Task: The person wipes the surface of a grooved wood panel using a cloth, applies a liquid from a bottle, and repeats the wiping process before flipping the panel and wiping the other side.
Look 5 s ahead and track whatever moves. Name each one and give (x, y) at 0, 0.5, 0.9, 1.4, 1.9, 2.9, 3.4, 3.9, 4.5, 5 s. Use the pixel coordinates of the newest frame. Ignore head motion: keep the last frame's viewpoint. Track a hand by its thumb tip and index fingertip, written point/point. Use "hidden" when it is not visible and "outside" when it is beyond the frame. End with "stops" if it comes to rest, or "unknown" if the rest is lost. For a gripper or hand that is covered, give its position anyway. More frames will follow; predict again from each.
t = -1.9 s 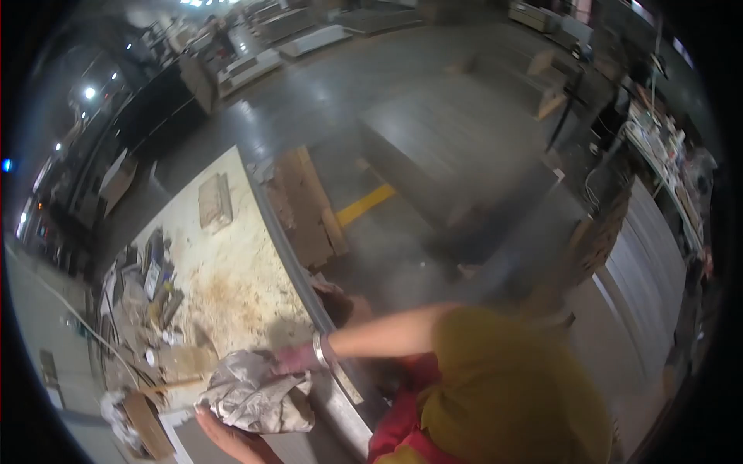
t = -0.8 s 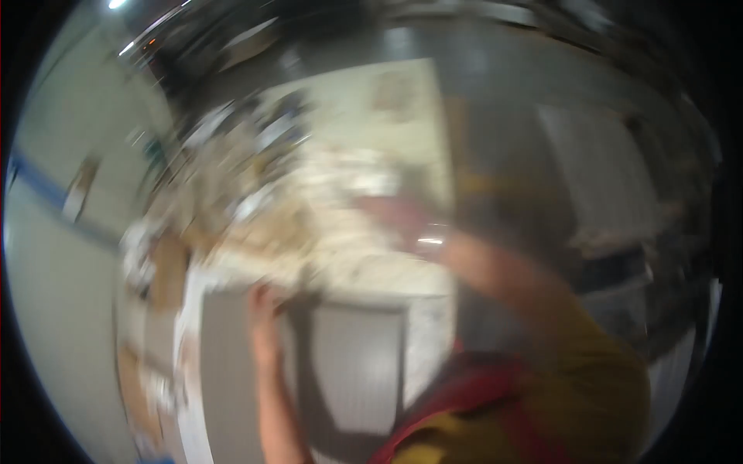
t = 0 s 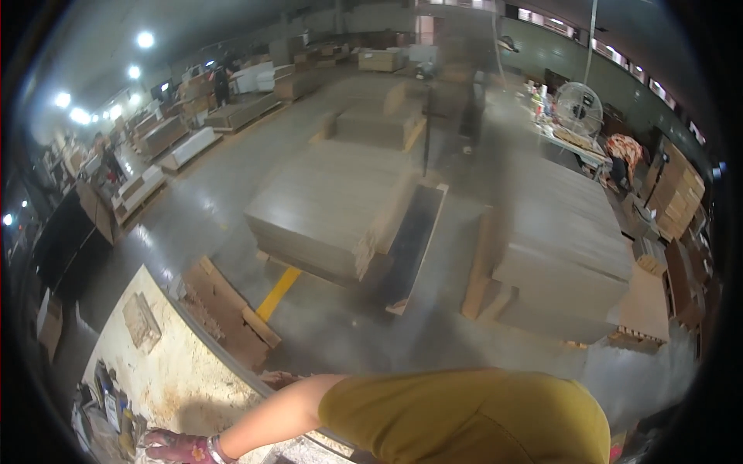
white stained cloth: (151, 441) (186, 400) (239, 434) (264, 428) (247, 429) (206, 414) (212, 447) (199, 430) outside outside
clear plastic bottle with white cap: hidden hidden (225, 461) outside outside outside stops
left hand: outside outside/(186, 454) outside/(208, 457) outside/(204, 455) outside outside outside stops
right hand: outside/(140, 451) (193, 424)/(185, 410) (227, 409)/(221, 410) (250, 408)/(241, 420) (233, 411)/(225, 421) (199, 398)/(195, 415) (226, 455)/(222, 454) (205, 439)/(199, 438) outside outside

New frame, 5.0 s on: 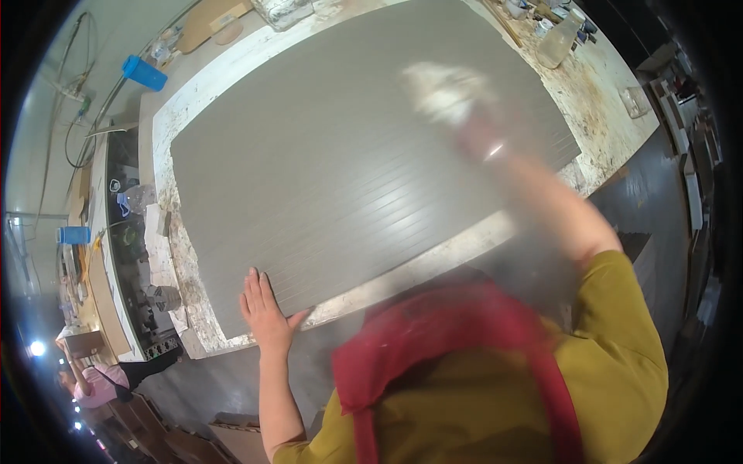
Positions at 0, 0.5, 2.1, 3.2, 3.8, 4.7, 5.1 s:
white stained cloth: (445, 93) (504, 56) (416, 37) (268, 160) (205, 147) (241, 366) (213, 274)
left hand: (307, 310)/(260, 275) (312, 309)/(260, 273) (303, 324)/(256, 282) (305, 324)/(253, 293) (275, 341)/(226, 320) (282, 347)/(260, 346) (278, 374)/(263, 373)
right hand: (440, 107)/(429, 100) (469, 70)/(465, 63) (429, 48)/(419, 37) (293, 148)/(274, 139) (222, 165)/(218, 154) (235, 344)/(227, 330) (240, 291)/(233, 278)

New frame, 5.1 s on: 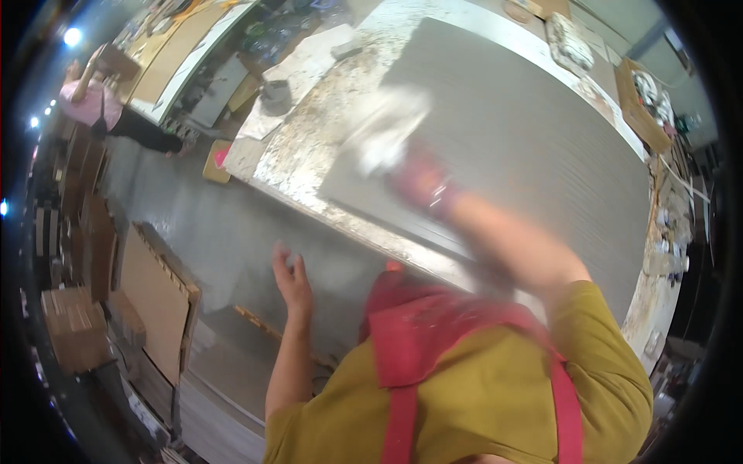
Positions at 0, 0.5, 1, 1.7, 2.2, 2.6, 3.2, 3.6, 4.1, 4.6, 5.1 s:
white stained cloth: (387, 130) (572, 164) (446, 245) (630, 279) (633, 333) (681, 253) (657, 320) (637, 307) (632, 310) (653, 319) (657, 318)
clear plastic bottle with white cap: (662, 262) (662, 262) (662, 262) (662, 262) (643, 287) (637, 232) (647, 276) (657, 255) (663, 265) (661, 284) (666, 269)
left hand: (300, 256)/(283, 240) (335, 211)/(323, 186) (315, 196)/(317, 175) (651, 260)/(645, 254) (664, 274)/(661, 272) (648, 251)/(651, 239) (648, 278)/(665, 278) (661, 259)/(669, 274) (669, 268)/(669, 281) (655, 281)/(671, 278) (646, 216)/(650, 185)
right hand: (394, 168)/(395, 152) (592, 173)/(588, 171) (471, 249)/(450, 233) (651, 319)/(661, 304) (650, 330)/(645, 312) (672, 262)/(687, 246) (661, 320)/(660, 314) (641, 317)/(643, 310) (638, 319)/(640, 310) (646, 321)/(651, 317) (663, 324)/(661, 310)

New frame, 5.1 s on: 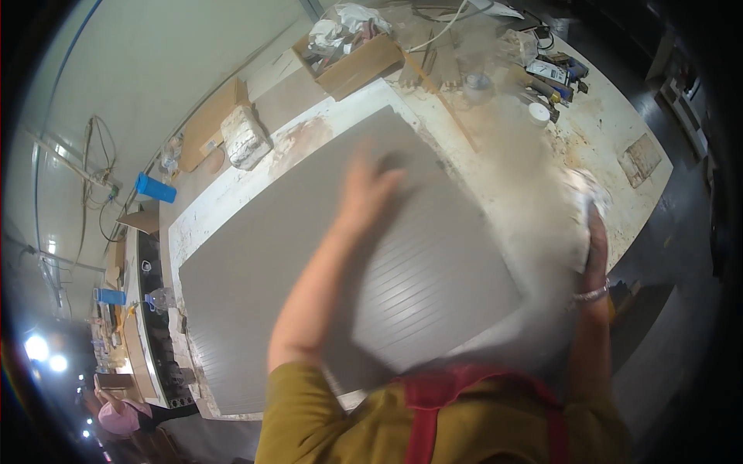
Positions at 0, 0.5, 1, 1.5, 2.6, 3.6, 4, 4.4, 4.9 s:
white stained cloth: (577, 209) (364, 168) (379, 125) (366, 145) (342, 165) (401, 126) (383, 110) (419, 107) (373, 160)
left hand: (401, 177)/(371, 141) (220, 242)/(207, 231) (226, 237)/(216, 230) stops
right hand: (593, 204)/(573, 189) (342, 189)/(347, 180) (366, 148)/(364, 139) (340, 161)/(342, 155) (332, 169)/(327, 160) (404, 133)/(406, 118) (371, 117)/(374, 113) (404, 105)/(414, 95) (358, 176)/(352, 172)

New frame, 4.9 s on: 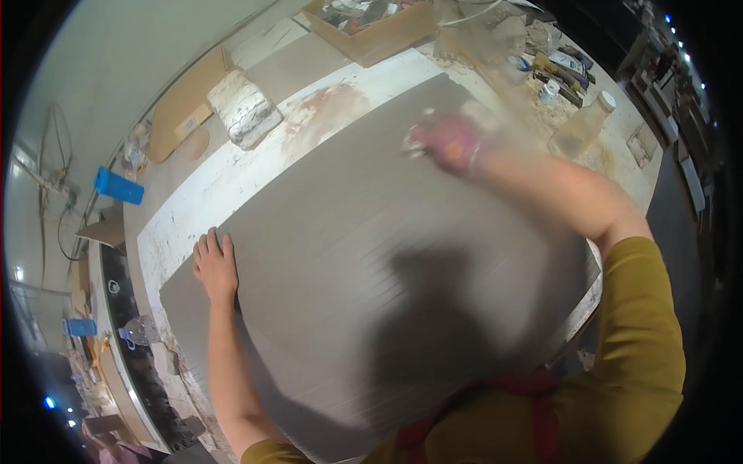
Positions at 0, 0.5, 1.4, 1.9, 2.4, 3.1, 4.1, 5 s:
white stained cloth: (447, 130) (435, 136) (462, 121) (519, 86) (311, 289) (617, 203) (627, 218) (615, 222)
clear plastic bottle with white cap: (583, 125) (583, 125) (583, 125) (583, 125) (583, 125) (583, 125) (600, 169) (614, 163)
left hand: (227, 240)/(211, 232) (230, 238)/(214, 231) (221, 247)/(207, 239) (226, 237)/(212, 229) (224, 241)/(210, 232) (335, 211)/(331, 182) (597, 200)/(615, 179) (603, 167)/(617, 169)
right hand: (428, 148)/(417, 144) (408, 164)/(403, 160) (468, 142)/(456, 126) (501, 93)/(500, 86) (304, 309)/(307, 298) (637, 184)/(624, 170) (624, 222)/(618, 211) (625, 216)/(617, 204)

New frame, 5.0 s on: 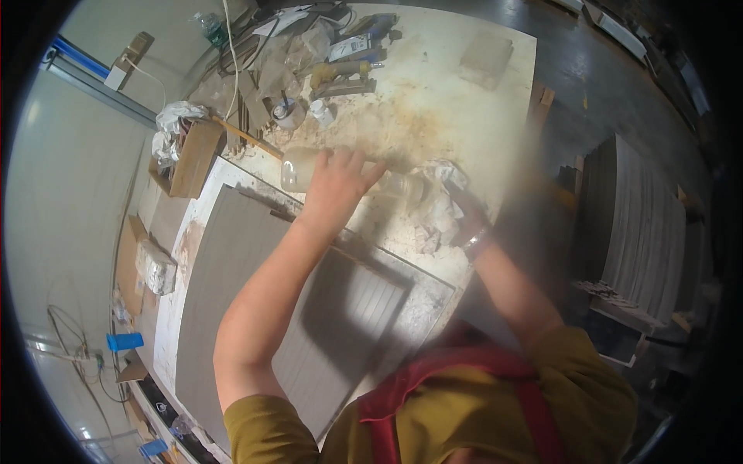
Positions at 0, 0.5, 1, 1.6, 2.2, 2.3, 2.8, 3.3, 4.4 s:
white stained cloth: (439, 203) (449, 156) (359, 200) (292, 263) (332, 221) (315, 245) (291, 334) (292, 251) (261, 297)
clear plastic bottle with white cap: (348, 177) (353, 149) (344, 143) stops
left hand: (354, 181)/(384, 162) (371, 162)/(343, 129) (216, 304)/(196, 294) unknown
right hand: (451, 188)/(436, 180) (460, 170)/(448, 160) (346, 220)/(333, 201) (290, 257)/(280, 248) (330, 230)/(327, 217) (326, 249)/(318, 233) (285, 317)/(287, 313) (293, 258)/(296, 255) (266, 300)/(255, 290)

